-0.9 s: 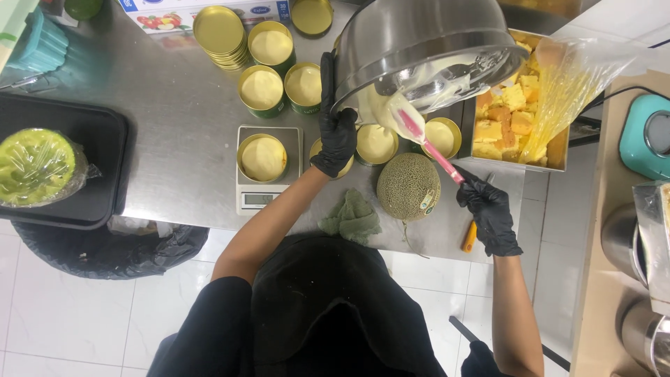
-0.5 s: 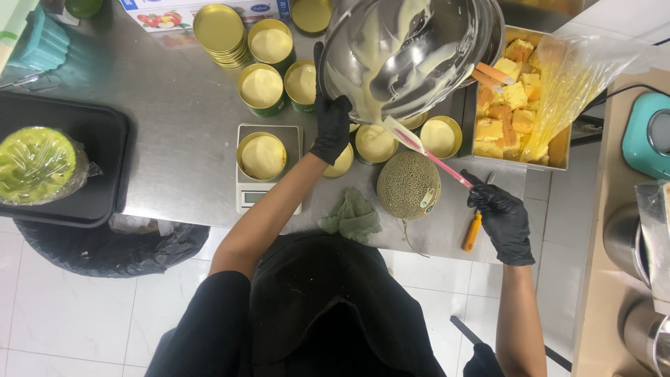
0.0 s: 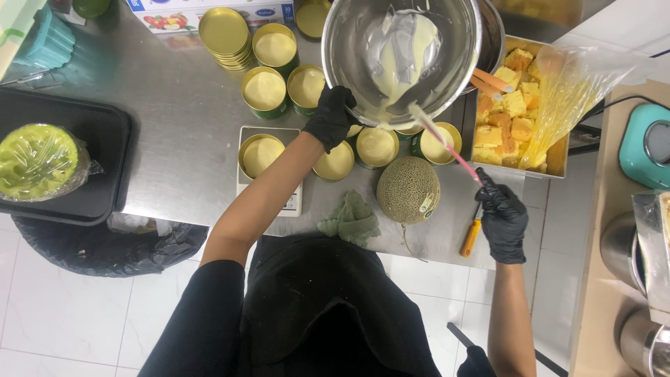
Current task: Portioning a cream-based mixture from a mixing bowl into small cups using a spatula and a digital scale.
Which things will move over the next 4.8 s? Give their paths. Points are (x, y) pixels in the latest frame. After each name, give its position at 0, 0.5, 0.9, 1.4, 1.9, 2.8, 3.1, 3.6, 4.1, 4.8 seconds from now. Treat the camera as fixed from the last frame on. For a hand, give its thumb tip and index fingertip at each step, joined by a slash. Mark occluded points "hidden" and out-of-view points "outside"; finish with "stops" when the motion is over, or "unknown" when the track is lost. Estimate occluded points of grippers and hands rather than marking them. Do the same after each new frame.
steel mixing bowl with cream residue: (402, 54) (397, 45) (410, 40) (363, 47) (357, 70) (364, 82) (363, 79) (342, 66) (330, 52) (287, 53)
pink-handled spatula: (450, 149) (435, 153) (462, 22) (379, 77) (428, 70) (393, 166) (393, 164) (406, 159) (368, 180) (340, 144)
left hand: (352, 98)/(347, 96) (346, 90)/(342, 82) (344, 101)/(333, 73) (309, 118)/(297, 96) (309, 148)/(268, 92) (313, 144)/(280, 97) (312, 137)/(293, 105) (322, 137)/(308, 122) (284, 88)/(277, 70) (256, 105)/(207, 68)
right hand: (487, 197)/(482, 182) (479, 193)/(474, 191) (532, 71)/(506, 31) (454, 102)/(414, 65) (488, 131)/(466, 84) (441, 193)/(432, 178) (457, 200)/(445, 185) (455, 202)/(454, 188) (426, 212)/(408, 194) (387, 198)/(374, 171)

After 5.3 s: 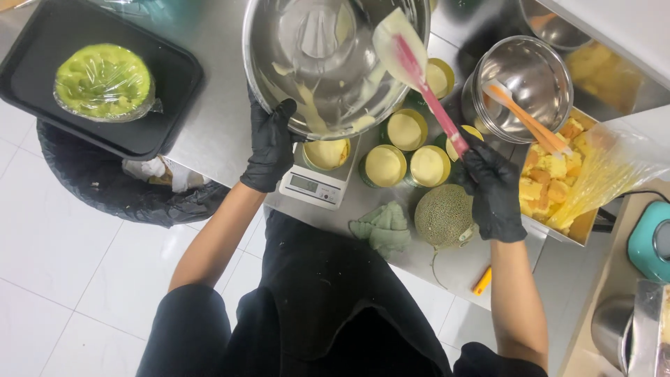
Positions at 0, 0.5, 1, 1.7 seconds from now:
steel mixing bowl with cream residue: (335, 54) (242, 87) (221, 82) (221, 82)
pink-handled spatula: (431, 101) (232, 62) stops
left hand: (291, 107)/(266, 74) (232, 133)/(224, 119) (264, 176)/(247, 148) (311, 144)/(336, 153)
right hand: (465, 157)/(463, 136) (357, 152)/(357, 141) (351, 165)/(354, 151) (361, 149)/(368, 130)

